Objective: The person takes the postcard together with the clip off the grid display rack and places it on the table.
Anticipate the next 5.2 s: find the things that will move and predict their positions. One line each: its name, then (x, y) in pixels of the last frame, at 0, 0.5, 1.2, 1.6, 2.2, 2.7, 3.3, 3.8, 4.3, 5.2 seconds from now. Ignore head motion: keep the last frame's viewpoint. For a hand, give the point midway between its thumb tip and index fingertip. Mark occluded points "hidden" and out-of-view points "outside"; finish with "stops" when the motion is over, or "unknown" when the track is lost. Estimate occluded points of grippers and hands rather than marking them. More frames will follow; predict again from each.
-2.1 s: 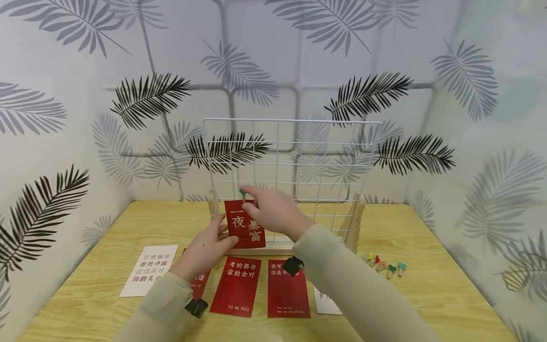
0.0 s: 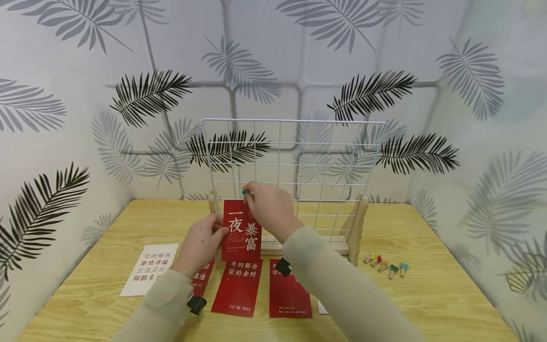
red postcard with large white characters: (243, 230) (241, 231) (241, 231) (241, 232) (240, 235) (239, 235) (237, 235) (235, 235) (231, 234) (211, 225)
wooden clip with teal heart: (245, 194) (245, 196) (246, 198) (246, 199) (248, 196) (254, 194) (263, 198) (277, 204) (298, 208) (332, 217)
left hand: (234, 222) (233, 223) (233, 223) (232, 226) (231, 228) (231, 228) (229, 229) (225, 229) (221, 229) (203, 220)
right hand: (249, 190) (249, 191) (250, 193) (250, 194) (252, 190) (260, 189) (268, 193) (281, 199) (300, 202) (332, 211)

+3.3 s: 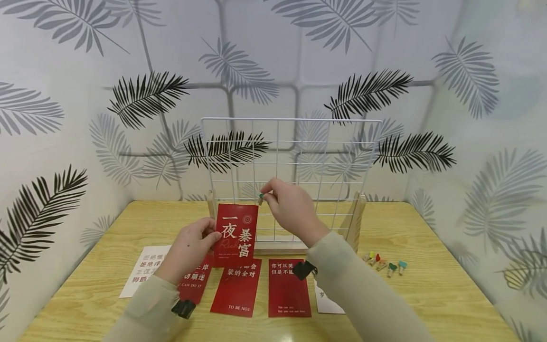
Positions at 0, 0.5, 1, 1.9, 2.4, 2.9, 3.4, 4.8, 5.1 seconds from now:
red postcard with large white characters: (235, 236) (233, 235) (229, 235) (209, 225) (200, 220) (191, 216) (179, 211) (193, 218) (196, 219)
wooden clip with teal heart: (261, 199) (275, 204) (296, 207) (330, 216) (343, 222) (353, 224) (361, 229) (397, 252) (401, 256)
left hand: (227, 229) (223, 230) (219, 229) (201, 221) (192, 216) (185, 213) (172, 209) (190, 212) (193, 212)
right hand: (266, 193) (278, 199) (298, 202) (330, 210) (342, 215) (350, 217) (358, 220) (389, 243) (392, 248)

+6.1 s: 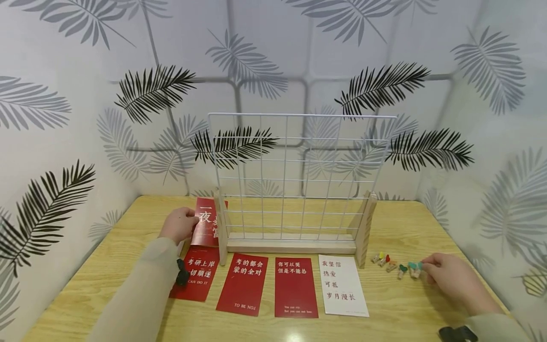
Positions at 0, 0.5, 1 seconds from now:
wooden clip with teal heart: (420, 268) (418, 282) (417, 282)

